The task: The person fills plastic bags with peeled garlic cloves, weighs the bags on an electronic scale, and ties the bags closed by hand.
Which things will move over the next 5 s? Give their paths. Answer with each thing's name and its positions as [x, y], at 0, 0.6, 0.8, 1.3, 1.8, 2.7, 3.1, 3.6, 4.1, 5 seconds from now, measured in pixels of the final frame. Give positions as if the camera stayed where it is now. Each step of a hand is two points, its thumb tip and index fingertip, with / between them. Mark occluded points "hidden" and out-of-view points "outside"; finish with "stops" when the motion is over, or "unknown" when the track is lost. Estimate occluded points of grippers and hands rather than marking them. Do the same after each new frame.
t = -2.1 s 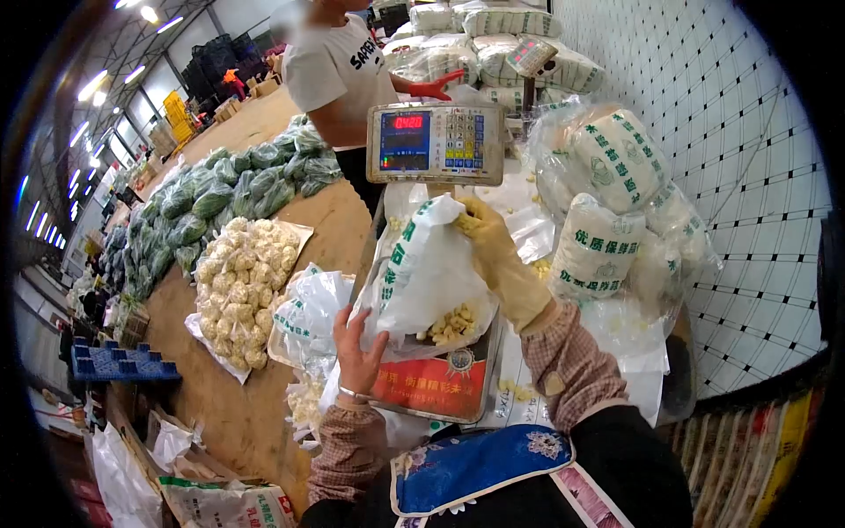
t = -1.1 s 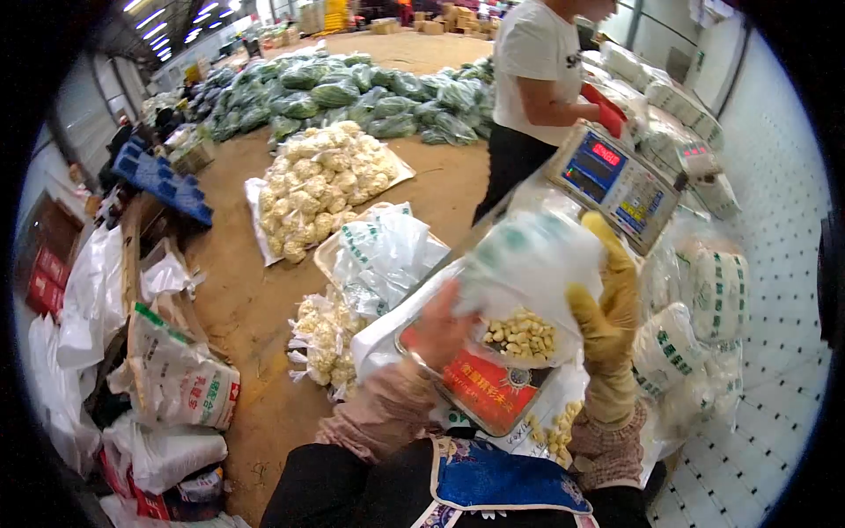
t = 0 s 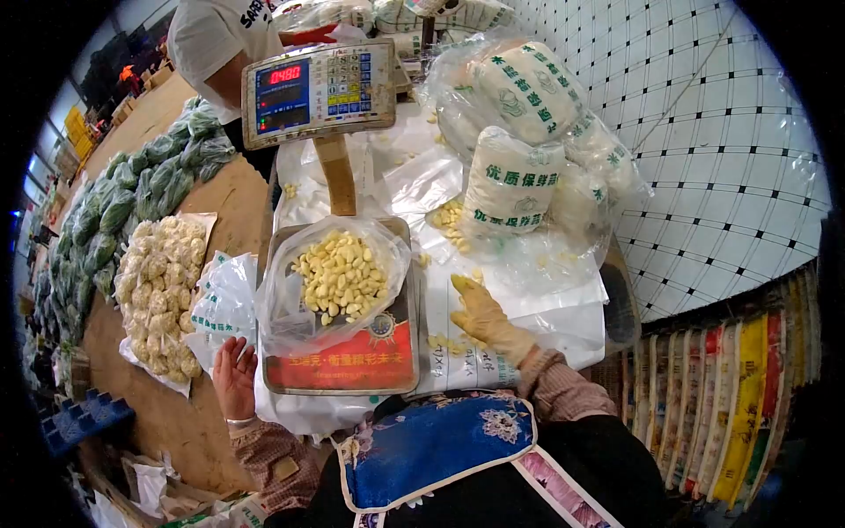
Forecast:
clear plastic bag of garlic cloves: [337, 277] [337, 277] [337, 277] [337, 277] [332, 280] [332, 283] [333, 282] [305, 275] [316, 345] [372, 333]
handful of peeled garlic cloves: [456, 346] [456, 346] [476, 317] [464, 293] [311, 270] hidden hidden hidden hidden hidden
left hand: [222, 353]/[231, 340] [242, 379]/[248, 364] [239, 384]/[244, 368] [279, 349]/[253, 332] [291, 332]/[279, 320] [289, 339]/[264, 324] [291, 335]/[265, 323] [195, 349]/[206, 336] [344, 336]/[336, 318] [376, 384]/[341, 350]
right hand: [453, 309]/[460, 273] [433, 355]/[430, 323] [447, 340]/[443, 325] [452, 295]/[450, 288] [311, 276]/[307, 259] [648, 239]/[656, 230] [516, 223]/[525, 188] [391, 201]/[395, 192] [381, 355]/[339, 265] [348, 410]/[324, 398]

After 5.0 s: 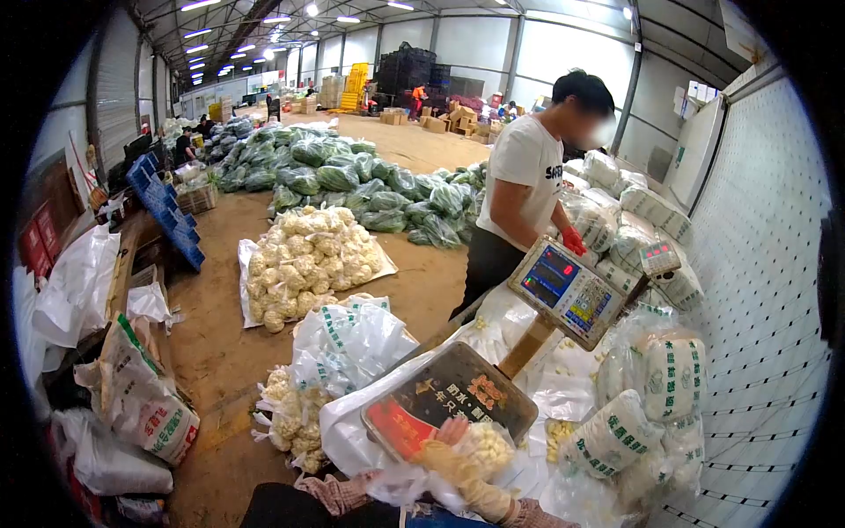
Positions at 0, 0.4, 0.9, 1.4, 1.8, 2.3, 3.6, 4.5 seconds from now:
clear plastic bag of garlic cloves: [478, 451] [461, 441] [453, 443] [438, 458] [468, 407] [459, 466] [446, 457] [418, 440]
left hand: [452, 478]/[454, 442] [464, 433]/[465, 403] [463, 444]/[467, 430] [446, 465]/[463, 455] [464, 411]/[462, 403] [462, 443]/[462, 436] [451, 423]/[450, 419] [431, 454]/[432, 437]
right hand: [431, 474]/[421, 455] [462, 482]/[464, 456] [442, 471]/[438, 436] [515, 480]/[511, 474] [490, 474]/[476, 482] [477, 439]/[476, 437] [458, 430]/[465, 429] [406, 434]/[403, 435]

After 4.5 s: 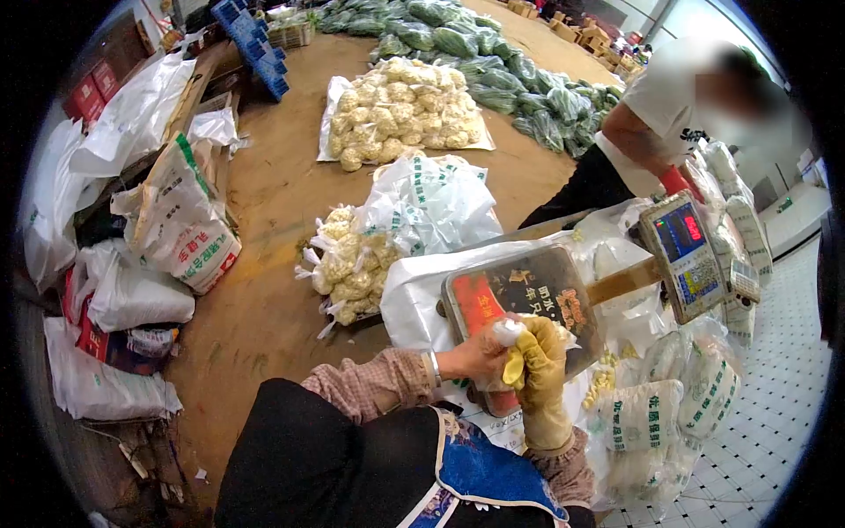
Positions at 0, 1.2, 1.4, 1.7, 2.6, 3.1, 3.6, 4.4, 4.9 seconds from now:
clear plastic bag of garlic cloves: [531, 343] [349, 247] [366, 246] [366, 246] hidden hidden hidden hidden hidden
empty clear plastic bag: hidden hidden hidden hidden [590, 495] [614, 474] [576, 426] [555, 425] [583, 431]
left hand: [523, 361]/[533, 343] [345, 280]/[335, 277] [347, 296]/[338, 289] [390, 260]/[386, 241] [543, 425]/[549, 423] [561, 457]/[562, 454] [567, 428]/[571, 427] [586, 433]/[592, 419] [581, 432]/[581, 425]
right hand: [522, 332]/[516, 331] [553, 366]/[545, 364] [554, 381]/[546, 379] [545, 414]/[551, 404] [564, 517]/[569, 519] [614, 499]/[607, 491] [593, 464]/[584, 454] [556, 444]/[547, 435] [595, 451]/[593, 447]

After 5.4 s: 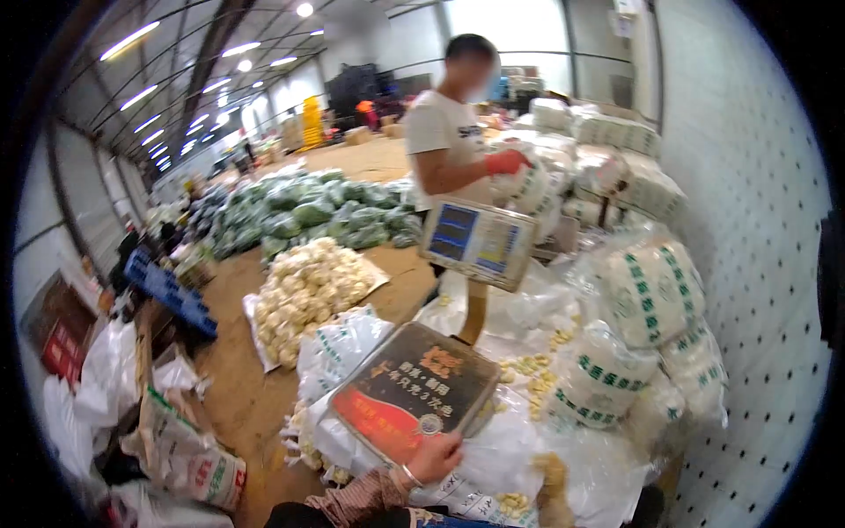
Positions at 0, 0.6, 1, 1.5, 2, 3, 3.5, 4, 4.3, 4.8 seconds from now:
empty clear plastic bag: [504, 451] [477, 451] [505, 466] [447, 425] [386, 400] [414, 393] [417, 378] [431, 368] stops
full white garlic bag with green print: [601, 376] [601, 376] [601, 376] [601, 376] [601, 376] [601, 376] [601, 376] [604, 384] [599, 403] [631, 453]
left hand: [462, 451]/[454, 450] [449, 442]/[459, 434] [425, 463]/[445, 466] [370, 399]/[383, 385] [329, 372]/[346, 379] [422, 413]/[428, 390] [418, 418]/[432, 393] [405, 429]/[409, 413] [392, 439]/[396, 426] [448, 461]/[460, 451]
right hand: [541, 457]/[539, 466] [524, 458]/[527, 445] [564, 453]/[575, 441] [552, 430]/[551, 414] [454, 414]/[456, 399] [458, 371]/[470, 344] [429, 346]/[438, 343] [583, 351]/[601, 339] [621, 376]/[640, 374] [692, 403]/[713, 381]

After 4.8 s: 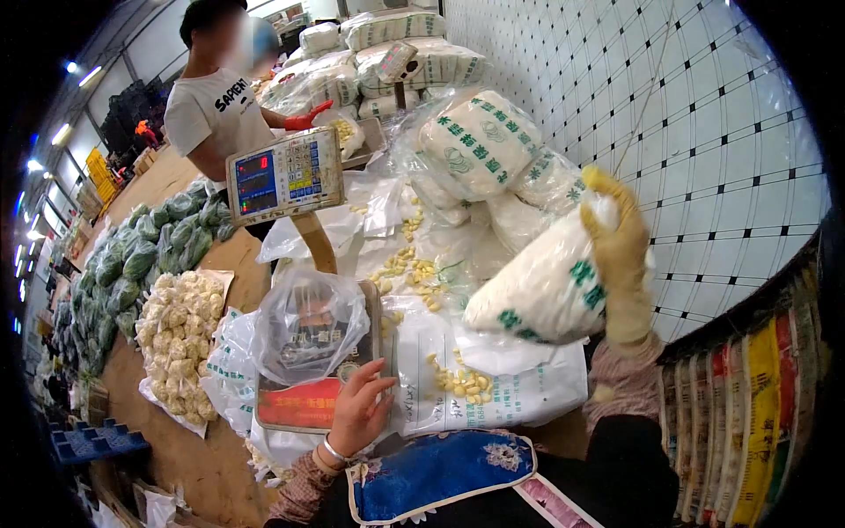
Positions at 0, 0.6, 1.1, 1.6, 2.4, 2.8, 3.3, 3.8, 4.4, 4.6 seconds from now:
full white garlic bag with green print: [548, 284] [520, 337] [514, 341] [517, 339] [519, 349] [517, 349] [529, 343] [533, 350] [492, 348] [488, 358]
strip of white plastic: hidden hidden hidden hidden hidden hidden [609, 291] [565, 287] [341, 366] [207, 431]
left hand: [388, 396]/[390, 380] [501, 337]/[488, 287] [474, 332]/[471, 324] [504, 327]/[502, 300] [530, 331]/[525, 328] [533, 332]/[534, 329] [516, 331]/[516, 327] [527, 346]/[508, 298] [352, 386]/[325, 351] [223, 422]/[208, 424]
right hand: [582, 209]/[592, 181] [549, 321]/[557, 281] [563, 320]/[564, 301] [565, 312]/[567, 311] [541, 327]/[546, 323] [545, 313]/[544, 314] [637, 273]/[625, 271] [587, 277]/[582, 264] [529, 343]/[537, 303] [523, 334]/[526, 300]

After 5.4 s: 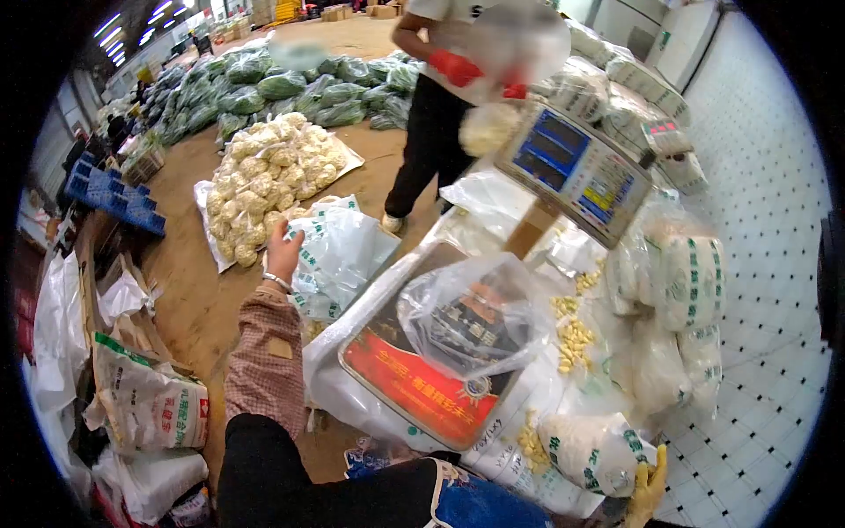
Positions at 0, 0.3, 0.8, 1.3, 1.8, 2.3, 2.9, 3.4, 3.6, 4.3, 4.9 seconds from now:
full white garlic bag with green print: [598, 453] [605, 459] [604, 475] [592, 466] [591, 463] [598, 472] [608, 465] [611, 468] [604, 484] [479, 419] [488, 385]
left hand: [305, 232]/[291, 221] [516, 316]/[523, 286] [634, 453]/[636, 440] [626, 437]/[626, 429] [623, 429]/[621, 424] [626, 437]/[629, 425] [641, 407]/[639, 399] [628, 419]/[629, 413] [626, 407]/[623, 410] [475, 319]/[470, 328] [496, 339]/[505, 323]
right hand: [644, 465]/[662, 449] [646, 469]/[650, 464] [627, 481]/[637, 467] [628, 469]/[630, 463] [621, 467]/[620, 464] [611, 480]/[619, 467] [606, 487]/[623, 471] [629, 475]/[624, 468] [654, 483]/[650, 464] [488, 383]/[489, 380] [541, 313]/[563, 288]

